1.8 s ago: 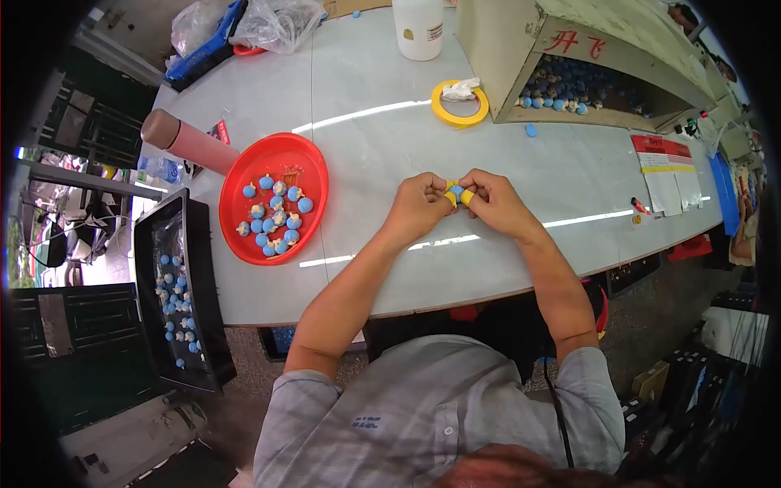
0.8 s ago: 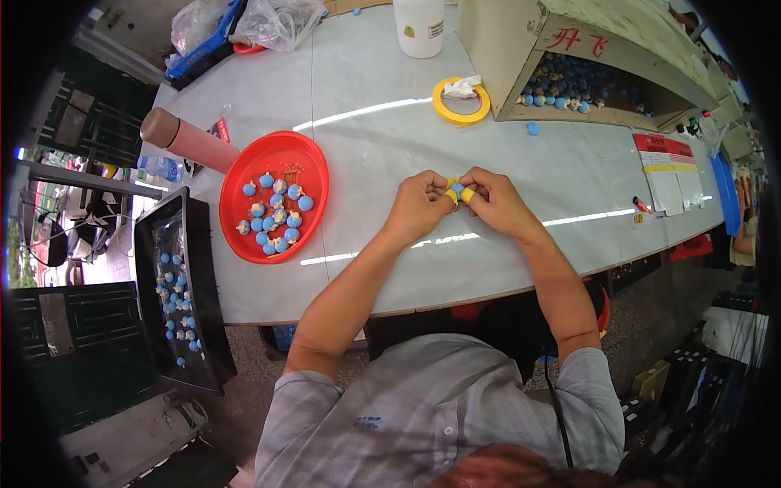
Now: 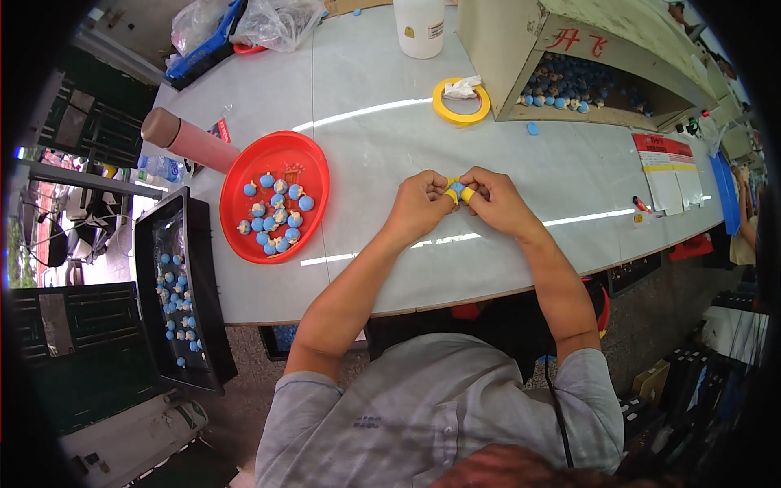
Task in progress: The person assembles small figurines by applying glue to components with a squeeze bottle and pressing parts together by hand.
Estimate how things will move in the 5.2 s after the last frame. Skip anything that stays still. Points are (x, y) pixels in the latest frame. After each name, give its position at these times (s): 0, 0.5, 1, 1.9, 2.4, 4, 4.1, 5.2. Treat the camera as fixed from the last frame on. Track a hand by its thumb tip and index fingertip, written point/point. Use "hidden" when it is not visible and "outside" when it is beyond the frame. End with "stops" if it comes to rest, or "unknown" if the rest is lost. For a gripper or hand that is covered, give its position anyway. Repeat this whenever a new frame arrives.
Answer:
left hand: (452, 195)/(451, 187) (455, 194)/(453, 185) (456, 187)/(458, 178) (465, 195)/(471, 170) (454, 184)/(469, 167) (457, 191)/(462, 183) (457, 191)/(462, 183) (455, 189)/(450, 166)
right hand: (467, 193)/(461, 188) (471, 194)/(464, 187) (471, 184)/(471, 176) (478, 187)/(481, 177) (467, 194)/(481, 186) (470, 189)/(471, 184) (470, 190)/(471, 185) (472, 179)/(467, 168)

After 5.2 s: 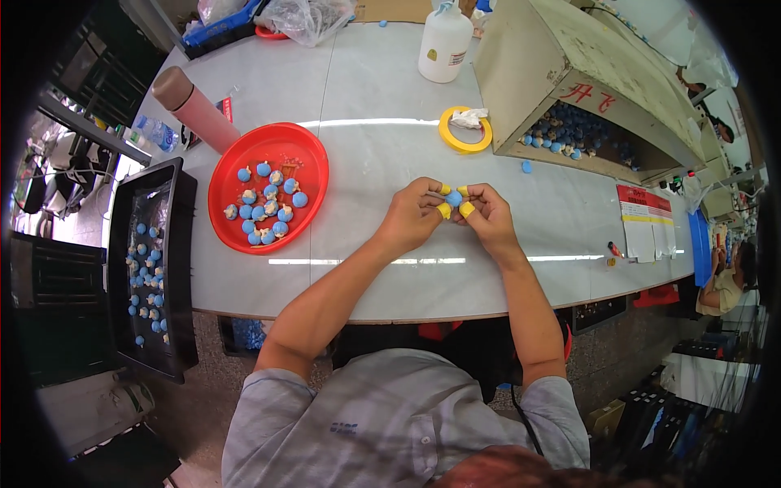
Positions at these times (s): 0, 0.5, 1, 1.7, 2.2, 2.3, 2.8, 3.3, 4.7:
blue figurine head: (454, 199) (453, 199) (453, 202) (452, 202) (454, 202) (455, 209) (459, 232) (460, 225) hidden
left hand: (446, 211)/(444, 188) (448, 211)/(445, 192) (446, 204)/(448, 196) (445, 205)/(445, 195) (444, 198)/(448, 193) (445, 197)/(451, 197) (458, 211)/(467, 227) (455, 208)/(466, 221) (383, 220)/(379, 196)
right hand: (463, 204)/(460, 193) (461, 203)/(460, 191) (463, 203)/(462, 191) (460, 205)/(458, 193) (457, 208)/(463, 202) (453, 218)/(467, 210) (445, 238)/(473, 243) (444, 231)/(474, 237) (555, 159)/(566, 145)

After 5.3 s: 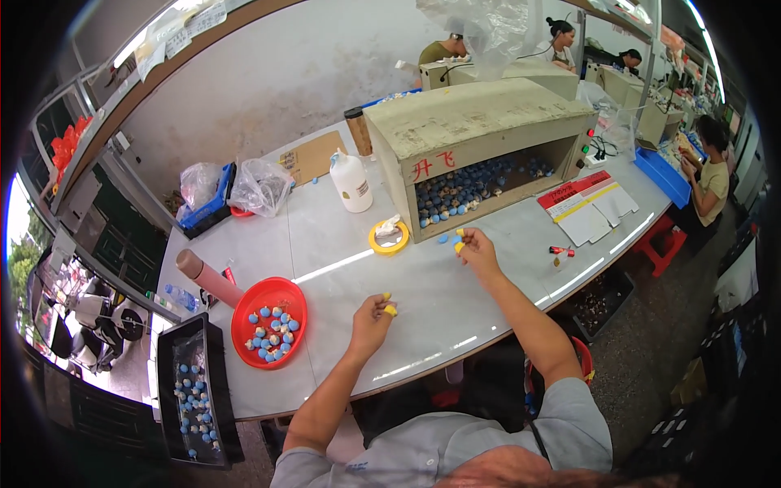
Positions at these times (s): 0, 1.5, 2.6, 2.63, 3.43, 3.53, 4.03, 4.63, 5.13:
small translucent glue squeeze bottle: (556, 260) (443, 303) (436, 315) stops
left hand: (395, 311)/(388, 294) (411, 317)/(415, 307) (415, 325)/(418, 315) (415, 324)/(418, 315) (411, 316)/(413, 310) stops
right hand: (463, 243)/(460, 233) (439, 308)/(441, 293) (434, 317)/(435, 307) (434, 317)/(435, 307) (430, 322)/(431, 314) (430, 323)/(431, 315) unknown

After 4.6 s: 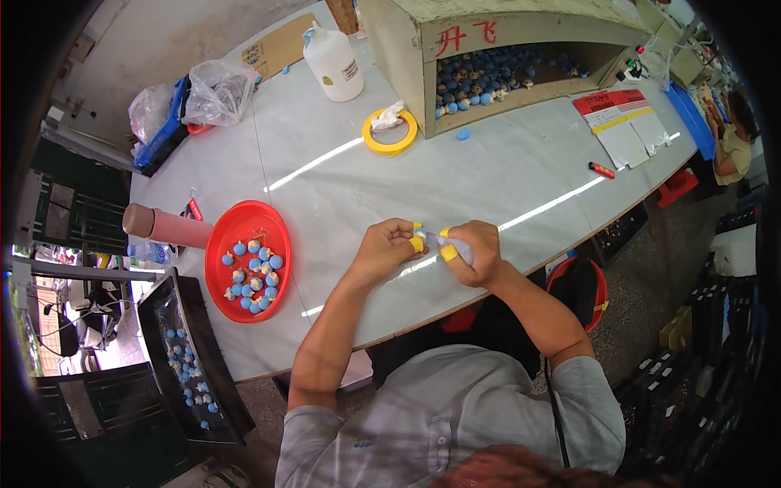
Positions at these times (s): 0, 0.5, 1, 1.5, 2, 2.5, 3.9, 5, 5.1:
blue figurine head: (420, 237) (420, 234) (415, 227) (412, 226) (410, 224) (405, 222) (410, 222) (413, 215) (413, 215)
small blue cap piece: (463, 134) (463, 134) (463, 134) (463, 134) (464, 137) hidden (487, 178) (425, 213) (425, 213)
small translucent glue squeeze bottle: (458, 249) (461, 248) (512, 205) (593, 182) stops
left hand: (420, 240)/(420, 231) (420, 236)/(420, 228) (413, 228)/(414, 217) (413, 229)/(412, 217) (411, 226)/(410, 215) (406, 221)/(404, 213) (411, 222)/(409, 213) stops
right hand: (450, 246)/(452, 236) (451, 245)/(453, 233) (504, 209)/(506, 194) (584, 180)/(598, 175) (469, 143)/(471, 126) (463, 160)/(459, 157) (496, 175)/(487, 167) (433, 209)/(432, 202) (431, 209)/(431, 202)

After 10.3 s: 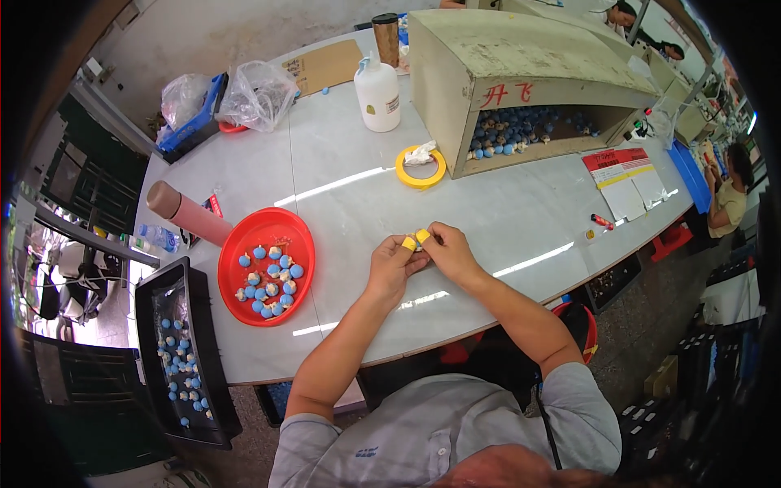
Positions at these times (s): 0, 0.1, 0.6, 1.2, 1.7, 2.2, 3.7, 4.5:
blue figurine head: (416, 244) (418, 243) hidden hidden hidden hidden (430, 249) (430, 251)
right hand: (423, 237)/(428, 244) (423, 235)/(428, 244) (427, 239)/(436, 249) (428, 238)/(436, 248) (429, 238)/(437, 248) (429, 237)/(435, 246) (436, 248)/(434, 246) (442, 252)/(434, 246)

